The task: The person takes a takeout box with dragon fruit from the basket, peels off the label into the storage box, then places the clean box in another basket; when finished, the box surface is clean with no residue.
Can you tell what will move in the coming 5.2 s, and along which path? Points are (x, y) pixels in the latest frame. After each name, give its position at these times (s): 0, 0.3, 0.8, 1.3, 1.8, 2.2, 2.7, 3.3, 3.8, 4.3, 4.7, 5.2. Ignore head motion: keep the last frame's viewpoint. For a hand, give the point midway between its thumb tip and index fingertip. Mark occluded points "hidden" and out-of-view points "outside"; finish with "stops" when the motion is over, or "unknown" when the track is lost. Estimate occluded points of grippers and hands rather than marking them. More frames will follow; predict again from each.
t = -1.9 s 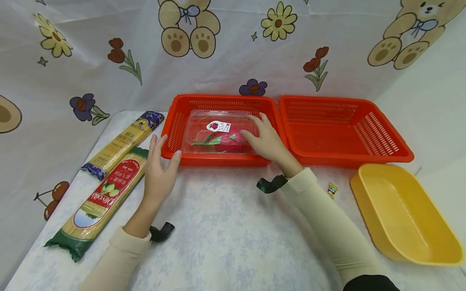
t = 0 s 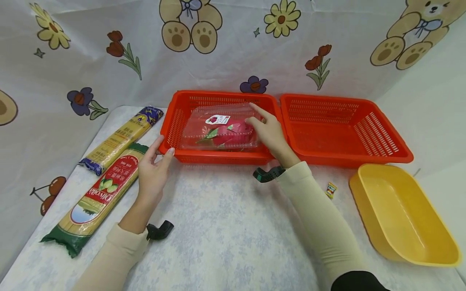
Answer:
clear takeout box with dragon fruit: (219, 128) (227, 122) (226, 119) (226, 135) (231, 179) (235, 190) (226, 205) (230, 200) (237, 196) stops
white dragon fruit label sticker: (218, 120) (225, 113) (226, 105) (226, 123) (230, 169) (235, 181) (225, 198) (228, 193) (236, 188) stops
left hand: (169, 140) (168, 140) (168, 140) (170, 141) (169, 140) (169, 141) (169, 141) (169, 141) (169, 142) (164, 147) (184, 175) (204, 182)
right hand: (252, 109) (260, 103) (270, 102) (279, 121) (286, 166) (291, 181) (272, 194) (274, 191) (281, 187) stops

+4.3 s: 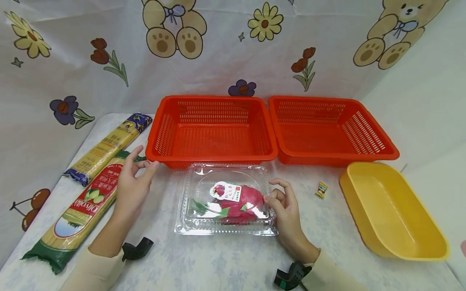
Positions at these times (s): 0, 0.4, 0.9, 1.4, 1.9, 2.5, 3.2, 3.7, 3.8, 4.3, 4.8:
left hand: (151, 152) (171, 181) (193, 186) stops
right hand: (271, 189) (272, 190) (272, 189) (270, 189) (278, 181) (238, 191) (235, 197) (229, 192) (229, 194) (232, 195) (234, 187)

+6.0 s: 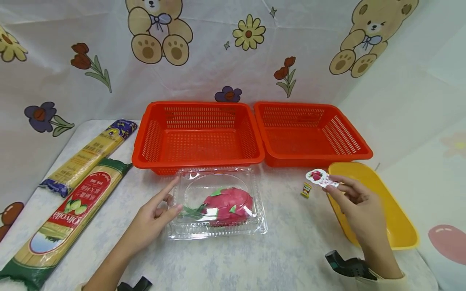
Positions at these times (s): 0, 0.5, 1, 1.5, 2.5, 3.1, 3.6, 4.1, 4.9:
clear takeout box with dragon fruit: (218, 203) (218, 203) (218, 203) (218, 203) (218, 204) (220, 205) (217, 208) (221, 215) (238, 158)
white dragon fruit label sticker: (320, 178) (361, 194) (356, 198) (353, 205) stops
left hand: (183, 193) (182, 193) (183, 193) (182, 192) (183, 194) (184, 195) (182, 196) (189, 198) (198, 138)
right hand: (333, 184) (370, 198) (362, 201) (360, 207) (367, 165) (359, 154) stops

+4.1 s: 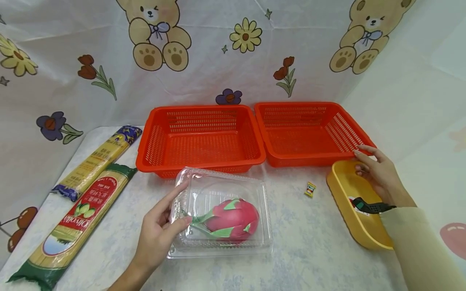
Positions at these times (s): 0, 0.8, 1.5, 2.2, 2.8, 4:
clear takeout box with dragon fruit: (221, 215) (236, 159) (264, 128) (298, 120) (307, 129) (316, 134)
left hand: (189, 199) (197, 141) (228, 108) (270, 97) (291, 106) (298, 125)

